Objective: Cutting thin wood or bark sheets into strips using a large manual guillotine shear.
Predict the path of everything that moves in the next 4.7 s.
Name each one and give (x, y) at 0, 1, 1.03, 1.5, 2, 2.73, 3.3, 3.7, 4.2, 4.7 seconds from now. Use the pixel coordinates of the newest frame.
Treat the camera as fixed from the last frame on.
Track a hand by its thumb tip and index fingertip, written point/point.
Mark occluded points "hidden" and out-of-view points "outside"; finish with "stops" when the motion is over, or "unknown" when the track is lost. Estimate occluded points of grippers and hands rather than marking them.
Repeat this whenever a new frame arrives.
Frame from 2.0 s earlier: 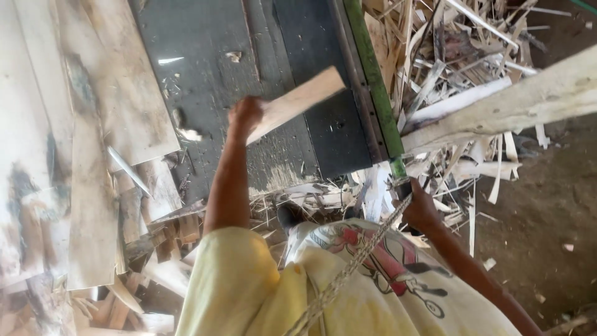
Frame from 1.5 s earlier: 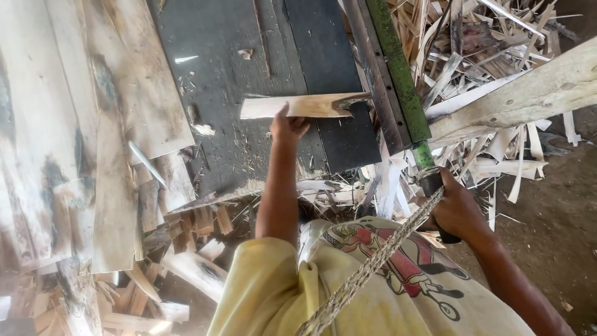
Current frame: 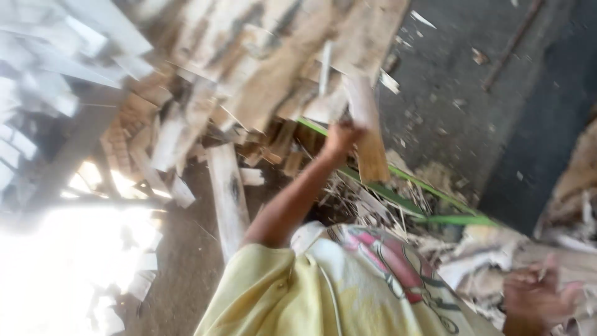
long narrow tan wood strip: (280, 67) (339, 69) (347, 74) (477, 141) (508, 153) (503, 147) (492, 140) (475, 134) (427, 141) (437, 134)
green guillotine shear blade lever: hidden hidden hidden outside outside (550, 188) (583, 186) (596, 174) (567, 192) (538, 190)
left hand: (357, 121)/(354, 118) (290, 115)/(291, 115) (299, 119)/(299, 120) (426, 192)/(426, 180) (473, 208)/(471, 182) (486, 193)/(487, 169) (469, 194)/(469, 165) (429, 176)/(440, 159) (377, 91)/(374, 96) (408, 77)/(411, 87)
right hand: (576, 290)/(547, 265) (339, 174)/(336, 169) (339, 172)/(336, 165) (434, 223)/(442, 215) (531, 300)/(549, 289) (474, 283)/(495, 278) (495, 289)/(517, 282) (516, 293)/(539, 279) (501, 293)/(525, 283) (469, 283)/(489, 282)

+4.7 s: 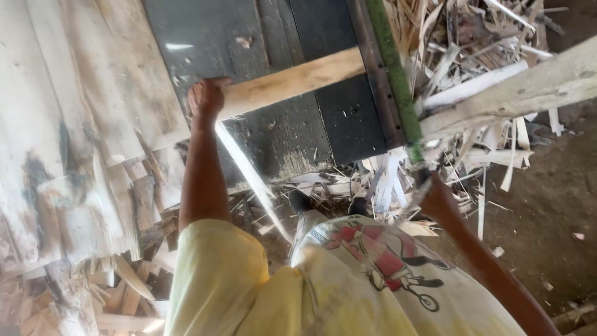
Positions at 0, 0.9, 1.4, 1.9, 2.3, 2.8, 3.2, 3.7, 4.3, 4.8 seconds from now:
long narrow tan wood strip: (291, 82) (320, 86) (309, 82) (337, 60) (340, 62) (339, 64) (326, 62) (312, 98) (230, 149) outside
green guillotine shear blade lever: (392, 79) (404, 68) (404, 68) (410, 63) (390, 68) (409, 63) (370, 72) (373, 49) hidden hidden
left hand: (212, 82)/(225, 84) (323, 140)/(321, 133) (322, 126)/(317, 119) (348, 103)/(327, 79) (345, 92)/(327, 71) (343, 91)/(329, 74) (327, 97)/(317, 71) (303, 148)/(302, 144) (273, 206)/(261, 194) outside
right hand: (418, 197)/(428, 178) (382, 190)/(384, 159) (422, 160)/(421, 161) (447, 199)/(451, 160) (424, 194)/(441, 161) (439, 197)/(447, 173) (411, 198)/(414, 173) (408, 184)/(420, 161) (303, 211)/(298, 193) (240, 249)/(234, 239)

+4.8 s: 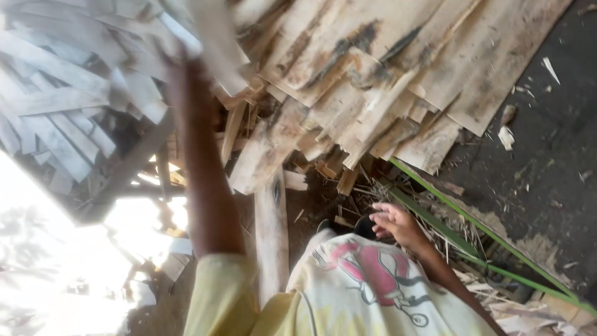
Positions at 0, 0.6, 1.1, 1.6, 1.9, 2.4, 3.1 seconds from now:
wide wood sheet with dark knot: (347, 19) (347, 19) (347, 19) outside outside (488, 85) (564, 206)
left hand: (197, 74)/(191, 67) (308, 120)/(300, 116) (317, 95)/(303, 76) (327, 93)/(326, 92) (364, 130)/(359, 133) (393, 155)/(390, 150) (440, 198)/(451, 191)
right hand: (381, 223)/(377, 211) (373, 206)/(374, 198) (343, 188)/(345, 182) (355, 169)/(361, 162) (370, 106)/(401, 94) (468, 160)/(485, 140) (472, 285)/(501, 283)

